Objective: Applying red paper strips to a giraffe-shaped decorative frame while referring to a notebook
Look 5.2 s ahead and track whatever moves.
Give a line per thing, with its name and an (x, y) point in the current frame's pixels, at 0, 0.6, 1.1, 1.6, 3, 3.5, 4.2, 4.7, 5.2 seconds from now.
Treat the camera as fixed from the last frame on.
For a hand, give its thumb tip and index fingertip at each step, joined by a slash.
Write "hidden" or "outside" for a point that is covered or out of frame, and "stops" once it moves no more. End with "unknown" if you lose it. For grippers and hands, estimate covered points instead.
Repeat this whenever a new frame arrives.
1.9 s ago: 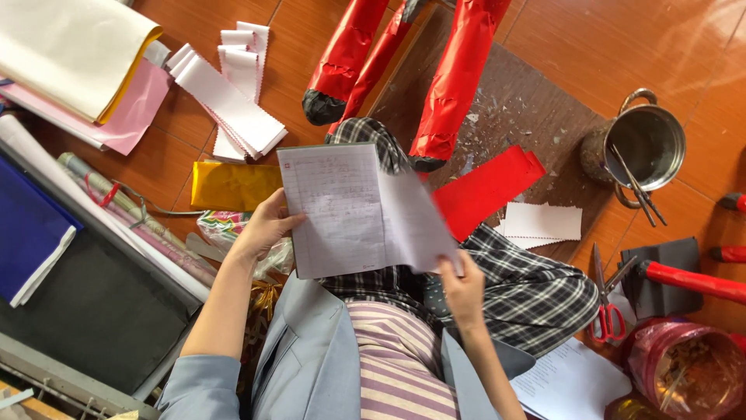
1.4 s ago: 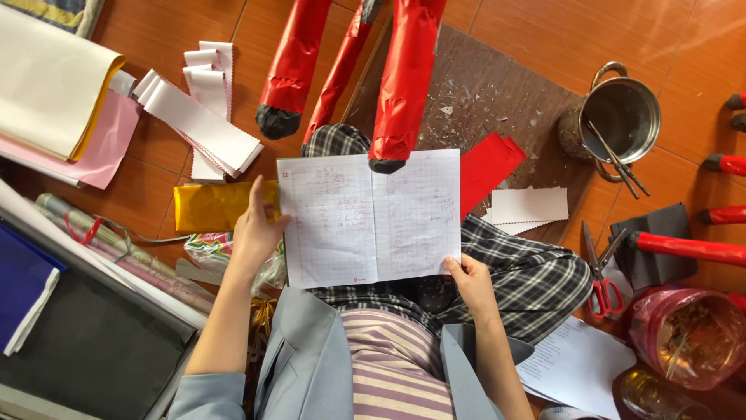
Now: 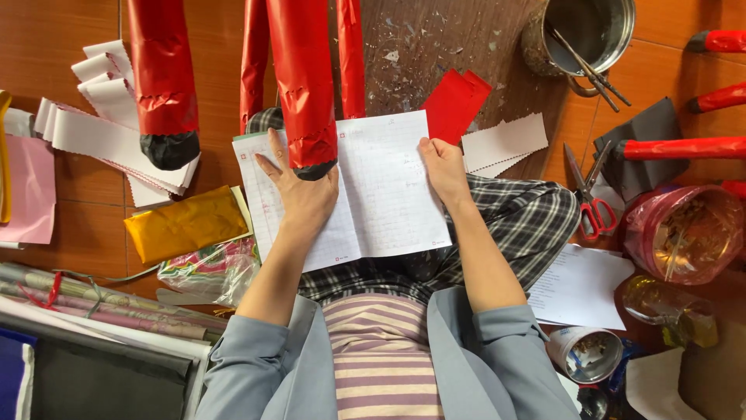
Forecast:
grid-paper notebook: (347, 190) (345, 197) (337, 206) (336, 221) (293, 231) (310, 230) (338, 213) (350, 217) (359, 217)
white notebook page: (394, 184) (389, 193) (389, 200) (384, 215) (399, 209) (398, 206) hidden hidden hidden
left hand: (332, 165)/(314, 135) (331, 158)/(309, 131) (319, 146)/(311, 127) (317, 150)/(312, 156) (263, 154)/(255, 133) (274, 245)/(272, 240) (321, 232)/(322, 228) (325, 231)/(325, 228) (338, 241)/(338, 238)
right hand: (423, 137)/(420, 160) (416, 157)/(415, 176) (426, 157)/(421, 177) (416, 159)/(414, 180) (427, 213)/(426, 220) (416, 229)/(410, 214) (329, 266)/(346, 245) (328, 266)/(348, 248) (341, 256)/(355, 251)

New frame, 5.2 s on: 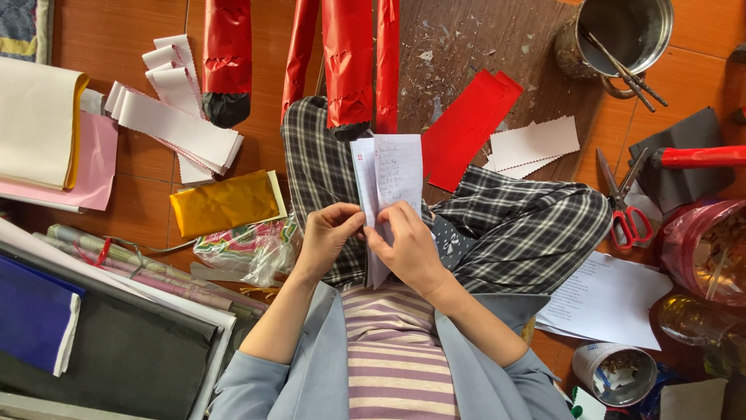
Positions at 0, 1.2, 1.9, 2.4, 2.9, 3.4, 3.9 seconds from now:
grid-paper notebook: (387, 192) (359, 200) (333, 204) (304, 214) (305, 207) (311, 206) (205, 205)
white notebook page: hidden hidden hidden (393, 195) (406, 193) (407, 193) (436, 191)
left hand: (365, 214)/(366, 213) (271, 215)/(268, 212) (265, 213)/(263, 210) (270, 219)/(263, 211) (260, 208)/(266, 207) (278, 212)/(276, 212) (189, 231)/(188, 228)
right hand: (367, 228)/(381, 224) (462, 198)/(459, 199) (417, 205)/(413, 201) (416, 206)/(410, 200) (435, 200)/(435, 185) (440, 191)/(444, 190) (473, 192)/(476, 189)

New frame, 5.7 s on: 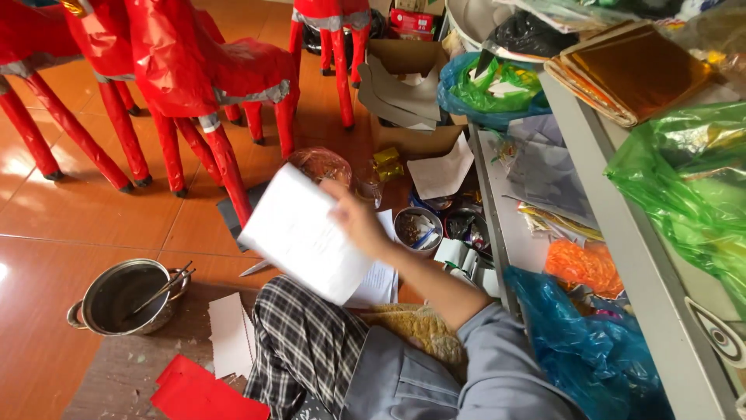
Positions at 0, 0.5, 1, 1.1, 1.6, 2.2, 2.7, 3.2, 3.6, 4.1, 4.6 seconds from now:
white notebook page: (305, 233) (594, 12) (611, 47) hidden hidden hidden hidden hidden hidden hidden hidden
stack of red paper strips with white backs: (207, 394) (207, 394) (207, 394) (207, 394) outside (209, 399) (200, 398) (200, 399) outside (185, 419) (177, 418)
right hand: (329, 214)/(320, 197) (567, 38)/(607, 23) (399, 80)/(396, 66) (325, 161)/(317, 154) outside (243, 404)/(230, 394) (234, 398)/(218, 383) (235, 387)/(218, 380) outside (164, 376)/(145, 370) (170, 282)/(157, 288)

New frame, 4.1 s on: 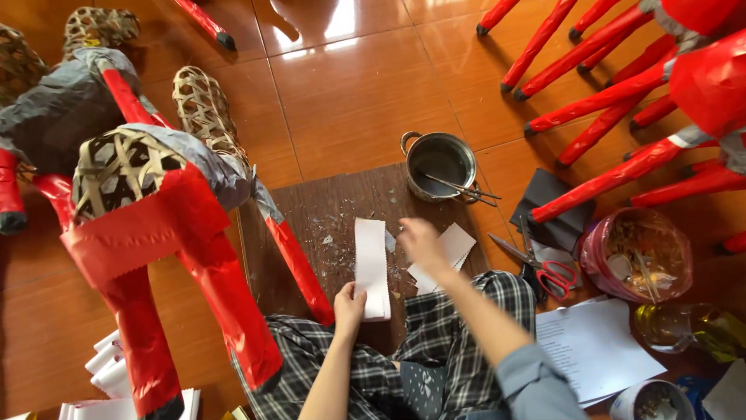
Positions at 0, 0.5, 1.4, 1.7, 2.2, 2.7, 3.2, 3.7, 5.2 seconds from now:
red paper strip with white back: hidden hidden (356, 263) (359, 265) (352, 262) (351, 265) (351, 265) (347, 262) (346, 373)
glue brush stick: (460, 190) (452, 182) (362, 245) (357, 258) (358, 256) (358, 254) (361, 238) (410, 206) (438, 191)
left hand: (366, 291)/(362, 282) (357, 287)/(357, 284) (367, 296)/(363, 288) (368, 299)/(369, 294) (360, 290)/(361, 291) (357, 292)/(356, 294) (357, 289)/(355, 292) (349, 314)/(357, 294) outside/(320, 413)
right hand: (399, 237)/(398, 221) (467, 191)/(458, 184) (393, 267)/(378, 255) (384, 281)/(367, 270) (423, 351)/(410, 339) (384, 285)/(370, 266) (384, 270)/(371, 250) (410, 223)/(409, 212) (366, 320)/(365, 323)

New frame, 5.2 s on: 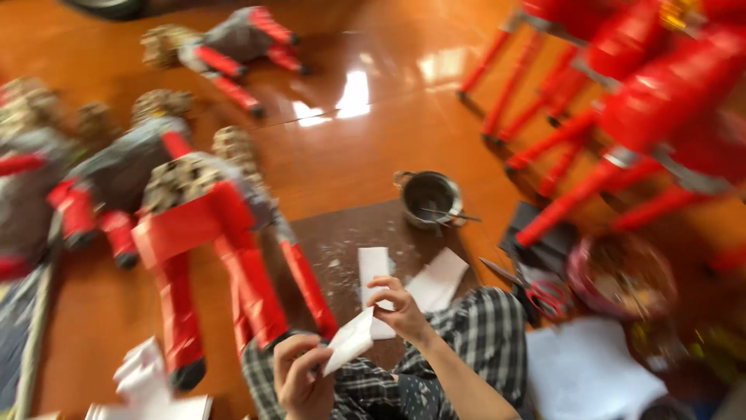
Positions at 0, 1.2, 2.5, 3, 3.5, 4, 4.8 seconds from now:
red paper strip with white back: (351, 339) (216, 196) (223, 198) (223, 195) (218, 195) (211, 189) (220, 197)
left hand: (332, 355)/(328, 351) (132, 217)/(143, 225) (161, 226)/(161, 196) (173, 213)/(166, 195) (160, 216)/(162, 195) (151, 228)/(150, 204) (149, 240)/(162, 220)
right hand: (370, 310)/(369, 309) (269, 185)/(271, 143) (274, 191)/(264, 168) (271, 186)/(267, 175) (272, 207)/(270, 181) (237, 175)/(244, 158) (274, 192)/(264, 177)

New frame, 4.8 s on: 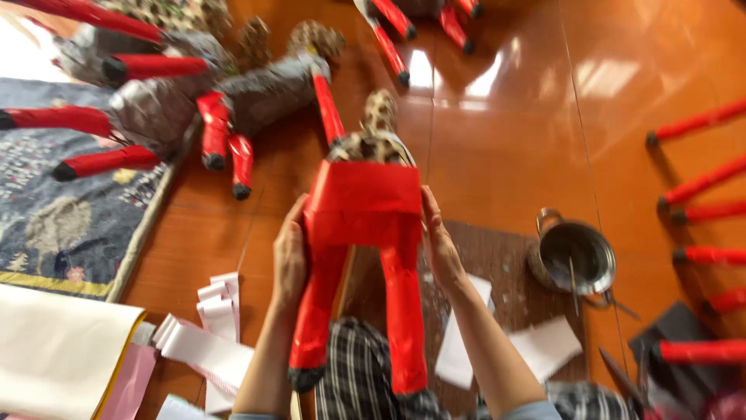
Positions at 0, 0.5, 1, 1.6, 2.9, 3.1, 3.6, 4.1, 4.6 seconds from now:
stack of red paper strips with white backs: (459, 338) (463, 327) (468, 328) (498, 326) (479, 328) stops
red paper strip with white back: (367, 190) (344, 181) stops
red paper strip with white back: hidden hidden hidden (472, 313) (449, 313) (447, 310) (443, 315) stops
glue brush stick: (574, 286) (574, 286) (574, 286) (574, 286) (548, 291) (490, 301) (463, 326) (491, 389) (458, 291)
left hand: (292, 221)/(306, 198) (423, 349)/(427, 333) (443, 334)/(439, 334) (456, 336)/(456, 339) (446, 340)/(438, 330) (446, 342)/(438, 328) (438, 348)/(435, 346) stops
right hand: (437, 218)/(423, 189) (456, 355)/(456, 350) (459, 360)/(458, 351) (456, 366)/(461, 347) (553, 314)/(542, 303) (505, 339)/(500, 323) (480, 367)/(471, 349) outside/(498, 416) (467, 329)/(459, 307)

